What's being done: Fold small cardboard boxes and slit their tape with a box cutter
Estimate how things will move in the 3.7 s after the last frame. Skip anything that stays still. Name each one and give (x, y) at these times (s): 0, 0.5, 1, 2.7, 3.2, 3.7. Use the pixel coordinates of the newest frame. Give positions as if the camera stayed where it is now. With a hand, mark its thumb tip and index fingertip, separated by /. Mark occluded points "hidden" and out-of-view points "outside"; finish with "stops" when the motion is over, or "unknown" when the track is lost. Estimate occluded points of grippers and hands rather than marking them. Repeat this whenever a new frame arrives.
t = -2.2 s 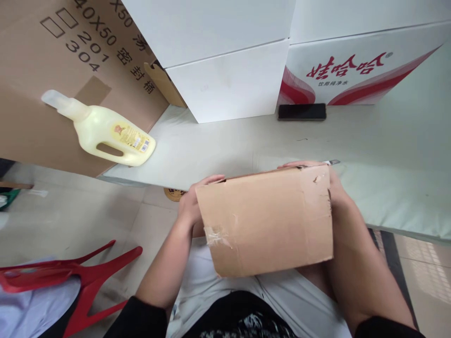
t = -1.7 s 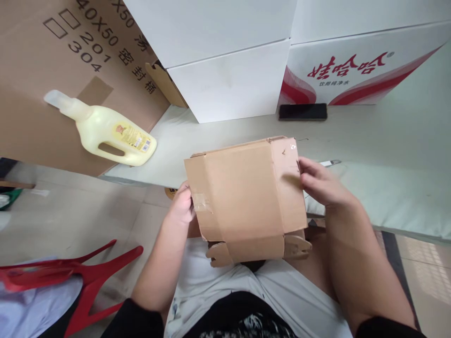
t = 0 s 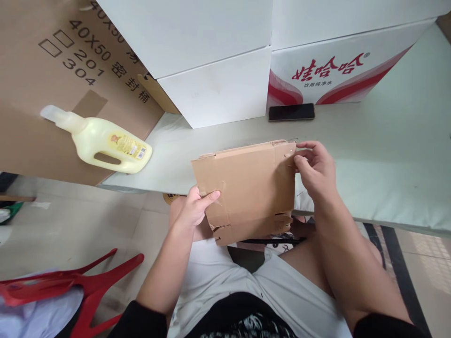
small brown cardboard box: (247, 192) (245, 192) (244, 181) outside (444, 83) (417, 84)
left hand: (221, 192)/(220, 182) (220, 192)/(218, 183) (219, 175)/(216, 170) (226, 157)/(229, 158) (226, 157)/(229, 159) (228, 155)/(225, 165)
right hand: (293, 159)/(294, 150) (289, 159)/(288, 153) (289, 156)/(300, 148) (433, 149)/outside unknown

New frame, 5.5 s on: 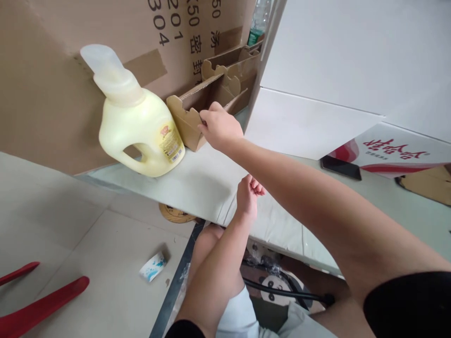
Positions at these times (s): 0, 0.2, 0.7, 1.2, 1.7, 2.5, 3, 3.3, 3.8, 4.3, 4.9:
small brown cardboard box: (201, 111) (213, 115) (276, 181) (318, 195) (314, 191) (309, 191) (302, 193) (303, 194) (299, 189) (348, 202) (316, 220)
left hand: (251, 170)/(251, 190) (248, 179)/(250, 199) (250, 161)/(250, 166) (284, 178)/(282, 181) (293, 176)/(285, 194) (304, 193)/(290, 170) (293, 174)/(291, 156) (283, 172)/(292, 167) (274, 167)/(282, 161) (295, 174)/(301, 191) (304, 180)/(302, 178)
right hand: (201, 125)/(201, 128) (219, 126)/(219, 131) (329, 216)/(317, 219) (379, 230)/(363, 227) (366, 225)/(354, 210) (338, 215)/(384, 200) (356, 229)/(338, 206) (336, 224)/(344, 203) (319, 237)/(334, 202) (377, 229)/(436, 188) (327, 212)/(316, 182)

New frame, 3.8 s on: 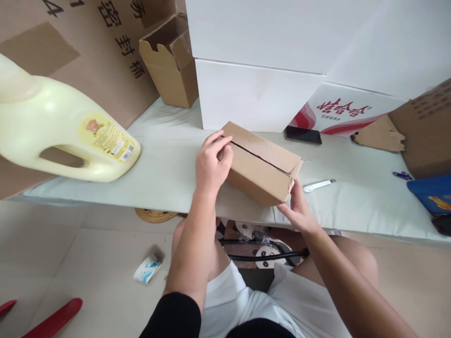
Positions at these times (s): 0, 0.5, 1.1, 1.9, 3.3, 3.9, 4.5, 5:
small brown cardboard box: (259, 164) (299, 167) (277, 190) (280, 188) (279, 188) stops
white box cutter: (318, 186) (318, 186) (318, 186) (317, 188) (335, 205) (327, 208) (319, 210) (322, 212)
left hand: (225, 147)/(233, 139) (248, 150)/(261, 166) (249, 154)/(250, 152) (277, 180)/(282, 163) (286, 190)/(283, 168) (288, 190)/(280, 164) (287, 188)/(278, 162) (288, 188)/(277, 162)
right hand: (277, 204)/(289, 169) (308, 184)/(341, 136) (279, 180)/(266, 154) (317, 189)/(314, 187) (300, 185)/(307, 181) unknown

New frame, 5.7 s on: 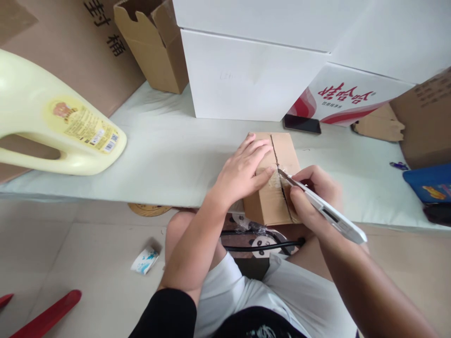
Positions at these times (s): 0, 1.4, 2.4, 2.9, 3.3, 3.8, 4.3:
small brown cardboard box: (273, 179) (273, 179) (256, 179) (276, 160) (284, 156) (273, 158) (268, 159)
white box cutter: (325, 207) (353, 214) (308, 183) hidden hidden hidden hidden
left hand: (279, 169)/(274, 153) (275, 168)/(273, 152) (253, 169)/(256, 156) (225, 143)/(229, 122) (229, 150)/(237, 135) (241, 170)/(241, 156) (252, 199)/(254, 173)
right hand: (292, 189)/(295, 188) (303, 197)/(305, 203) (311, 188)/(308, 182) unknown

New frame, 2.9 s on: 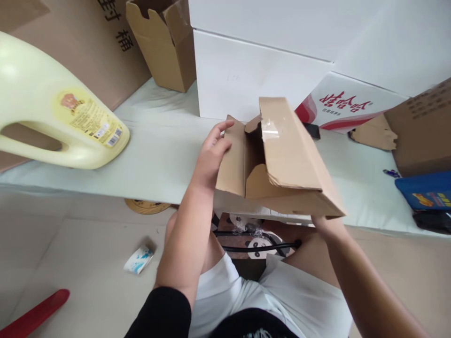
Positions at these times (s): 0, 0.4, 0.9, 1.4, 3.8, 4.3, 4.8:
small brown cardboard box: (280, 161) (287, 158) (275, 160) (269, 161) (297, 198) (281, 186) (287, 154)
left hand: (231, 143)/(235, 123) (235, 150)/(242, 136) (245, 170)/(245, 156) (257, 198)/(258, 173) (256, 167)/(254, 168) (245, 143)/(252, 149) (238, 140)/(238, 131)

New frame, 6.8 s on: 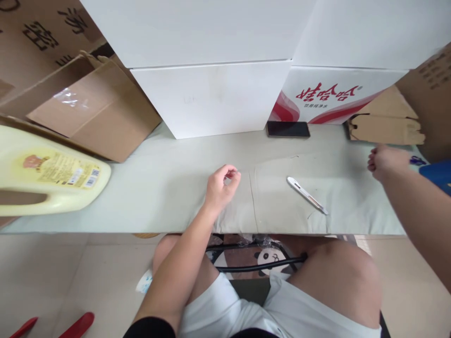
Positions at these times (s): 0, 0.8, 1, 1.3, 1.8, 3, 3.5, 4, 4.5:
small brown cardboard box: (78, 122) (78, 122) (78, 122) (73, 130) (114, 163) (206, 198) (205, 203) (216, 200) (216, 200)
white box cutter: hidden hidden hidden hidden (284, 206) (284, 206) (284, 206) (284, 206) (299, 206)
left hand: (238, 174)/(237, 175) (109, 170)/(125, 185) (99, 176)/(114, 190) (74, 183)/(97, 196) outside (168, 172)/(165, 162) (185, 165)/(189, 152) (188, 168)/(198, 162) (186, 168)/(196, 161)

